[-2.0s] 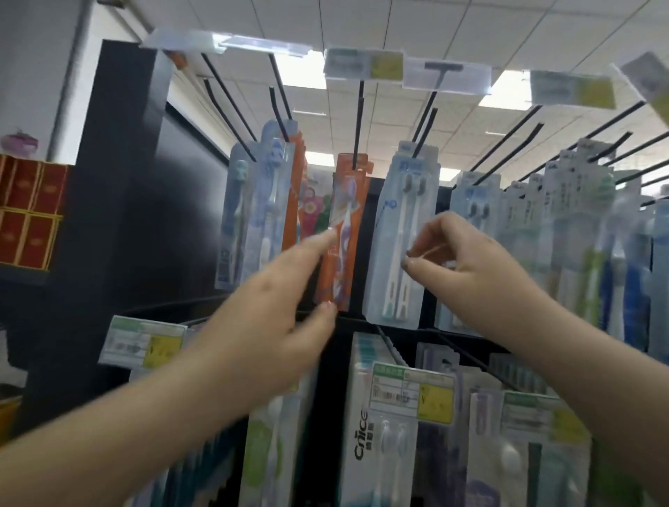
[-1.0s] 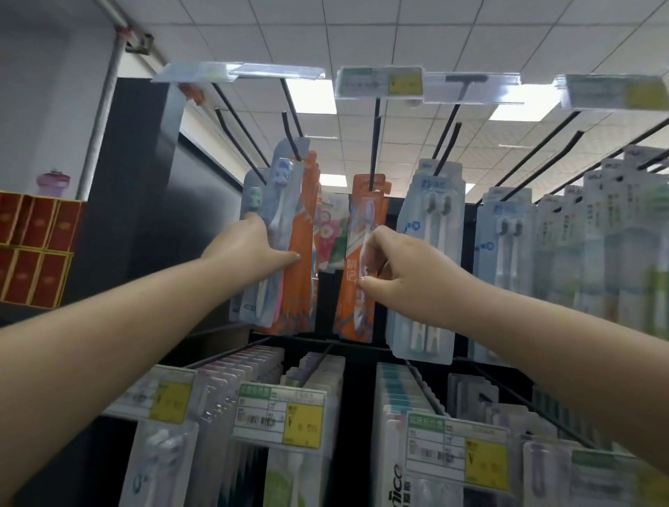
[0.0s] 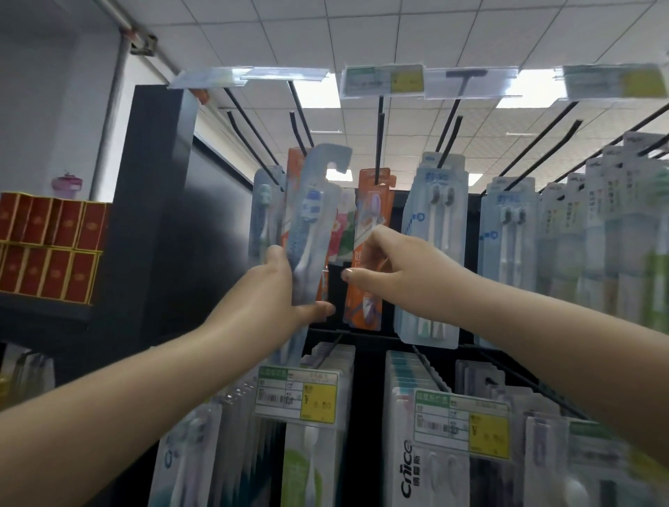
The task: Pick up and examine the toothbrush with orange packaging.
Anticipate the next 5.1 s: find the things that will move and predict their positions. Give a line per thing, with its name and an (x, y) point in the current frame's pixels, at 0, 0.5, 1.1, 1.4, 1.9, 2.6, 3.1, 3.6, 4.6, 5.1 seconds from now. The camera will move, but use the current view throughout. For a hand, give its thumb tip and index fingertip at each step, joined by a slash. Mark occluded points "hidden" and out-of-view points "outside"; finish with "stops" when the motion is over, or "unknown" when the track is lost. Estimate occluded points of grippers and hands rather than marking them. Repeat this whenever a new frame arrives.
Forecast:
light blue single toothbrush pack: (306, 256) (370, 223) (371, 202) (316, 207) (216, 248) (237, 216) (238, 228) (244, 239) (261, 235) (261, 235)
left hand: (335, 302)/(293, 270) (379, 285)/(343, 245) (353, 266)/(358, 269) (331, 273)/(325, 239) (260, 253)/(249, 257) (256, 223)/(225, 218) (259, 233)/(228, 229) (272, 244)/(250, 242) (364, 237)/(361, 196) (365, 243)/(344, 235)
right hand: (337, 267)/(355, 264) (351, 230)/(342, 233) (354, 206)/(349, 199) (303, 213)/(293, 205) (222, 230)/(243, 221) (263, 236)/(276, 243) (278, 239)/(288, 242) (284, 238)/(294, 240) (363, 248)/(373, 242) (381, 256)/(370, 254)

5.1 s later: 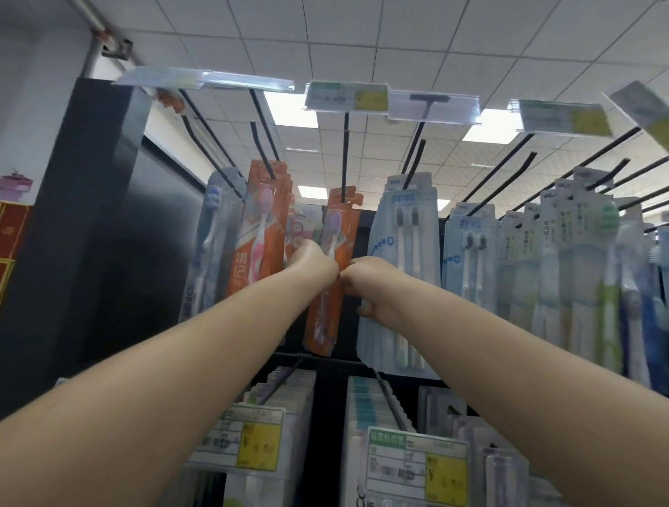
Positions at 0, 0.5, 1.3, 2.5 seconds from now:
orange pack with purple toothbrush: (331, 270) (335, 270) (324, 269) (255, 243)
left hand: (329, 262)/(308, 253) (351, 252)/(331, 262) (341, 249)/(310, 245) (275, 205)/(257, 209)
right hand: (345, 277)/(334, 274) (349, 264)/(336, 247) (339, 278)/(330, 231) (266, 231)/(262, 210)

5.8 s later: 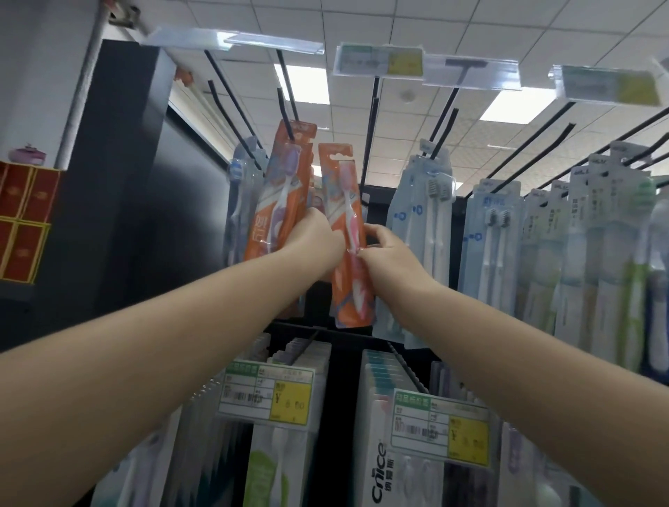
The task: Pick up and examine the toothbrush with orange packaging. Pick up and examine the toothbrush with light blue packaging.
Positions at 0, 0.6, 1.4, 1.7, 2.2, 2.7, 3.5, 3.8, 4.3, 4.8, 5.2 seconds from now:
orange pack with pink toothbrush: (347, 236) (323, 216) (269, 206) (269, 208) (266, 215) (275, 217) (266, 210) stops
light blue twin toothbrush pack: (430, 240) (430, 240) (430, 240) (430, 240) (430, 240) (430, 240) (430, 240) (430, 240) (409, 243) (393, 242) (418, 245)
left hand: (335, 228)/(328, 233) (317, 214)/(321, 224) (259, 180)/(267, 193) (260, 185)/(267, 194) (257, 193)/(265, 199) (268, 202)/(265, 209) (399, 258)/(399, 204) (446, 274)/(395, 214) (416, 249)/(375, 241) (422, 258)/(365, 238) (428, 270)/(376, 253)
right hand: (352, 246)/(348, 224) (334, 241)/(327, 203) (275, 204)/(272, 185) (271, 207)/(273, 191) (264, 218)/(269, 200) (268, 236)/(282, 227) (413, 253)/(422, 225) (467, 275)/(466, 246) (441, 297)/(427, 262) (436, 310)/(430, 243) (458, 298)/(448, 255)

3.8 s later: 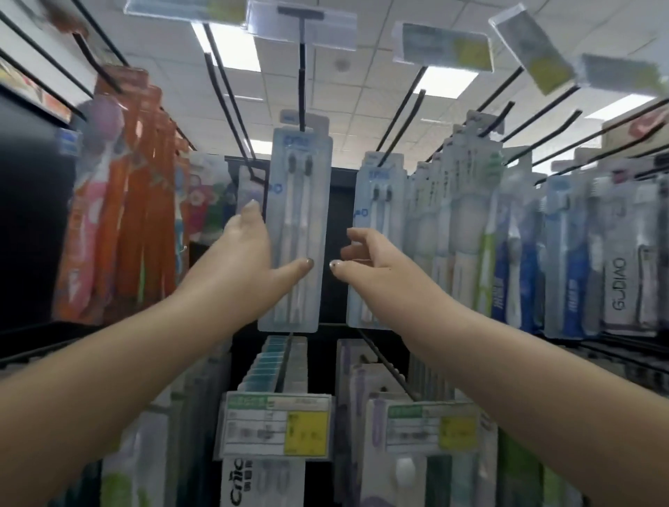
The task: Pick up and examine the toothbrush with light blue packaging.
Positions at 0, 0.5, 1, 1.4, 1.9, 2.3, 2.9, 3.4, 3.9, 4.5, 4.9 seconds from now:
light blue twin toothbrush pack: (296, 225) (280, 223) (263, 223) (292, 225) (298, 214) stops
light blue twin toothbrush pack: (377, 235) (377, 235) (377, 235) (377, 235) (377, 235) (371, 245) (369, 245) (369, 244) (372, 246) (370, 248) (376, 256)
left hand: (314, 256)/(264, 192) (285, 230)/(249, 223) (290, 240)/(239, 220) (301, 251)/(252, 236) (374, 226)/(364, 194) (368, 228)/(368, 230) (365, 207)/(359, 196) (367, 200)/(361, 194) (369, 195)/(361, 192) (371, 196)/(367, 197) (381, 199)/(381, 198)
right hand: (328, 256)/(337, 224) (302, 281)/(299, 243) (298, 295)/(299, 222) (330, 279)/(327, 234) (374, 253)/(388, 215) (384, 258)/(385, 244) (394, 248)/(386, 244) (390, 240)/(385, 233) (396, 241)/(384, 233) (396, 244)/(379, 240) (396, 261)/(386, 248)

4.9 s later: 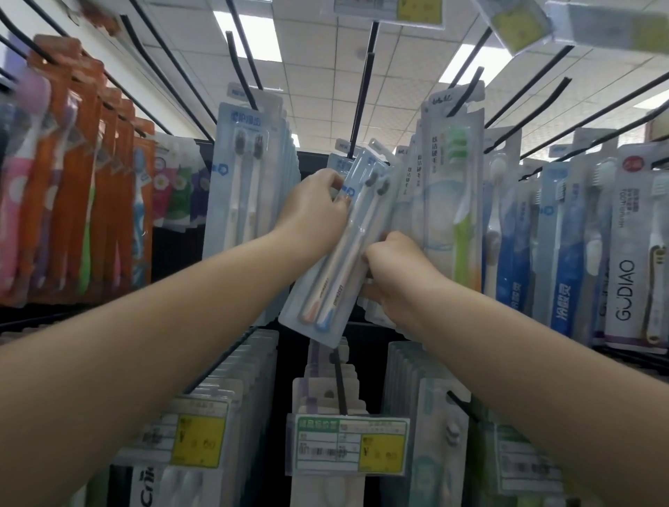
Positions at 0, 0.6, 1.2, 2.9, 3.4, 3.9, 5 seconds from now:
light blue twin toothbrush pack: (343, 249) (330, 236) (238, 195) (238, 215) (233, 199) stops
light blue twin toothbrush pack: (339, 165) (339, 165) (339, 165) (339, 165) (339, 165) (340, 243) (337, 236)
left hand: (345, 186)/(349, 185) (314, 192)/(320, 189) (213, 143)/(224, 140) (222, 155)/(209, 152) (331, 216)/(333, 193) (329, 220)/(330, 225) (333, 187)/(330, 195)
right hand: (362, 255)/(355, 240) (336, 264)/(335, 254) (256, 202)/(249, 196) (282, 208)/(291, 221) (342, 234)/(356, 222) (359, 242)/(364, 228) (364, 237)/(351, 225)

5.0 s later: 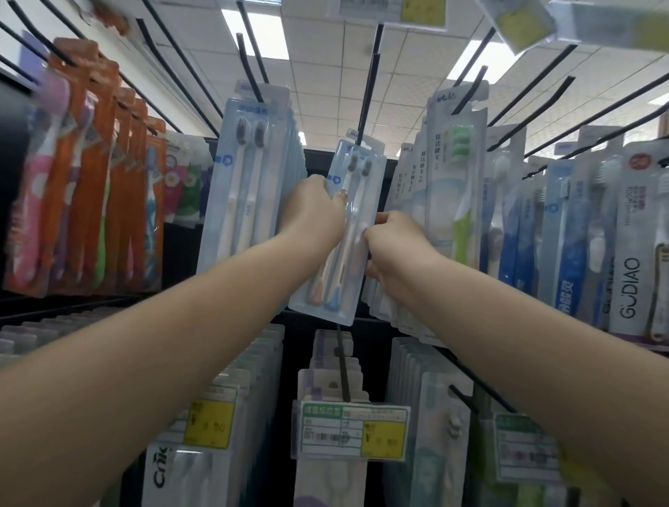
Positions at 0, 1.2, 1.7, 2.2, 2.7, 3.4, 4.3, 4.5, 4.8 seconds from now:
light blue twin toothbrush pack: (342, 230) (350, 231) (347, 235) (317, 177) (234, 185) (234, 187) (240, 203) stops
left hand: (339, 184)/(336, 192) (342, 188)/(347, 194) (340, 188)/(333, 195) (297, 166)/(295, 179) (217, 137)/(222, 145) (223, 116)/(225, 124) (233, 151)/(234, 154) (234, 153)/(231, 157) (238, 161)/(215, 146)
right hand: (369, 234)/(356, 222) (367, 240)/(346, 223) (351, 252)/(349, 239) (321, 220)/(316, 211) (255, 169)/(258, 180) (257, 161)/(252, 172) (257, 180)/(255, 185) (255, 184)/(257, 191) (261, 188)/(271, 196)

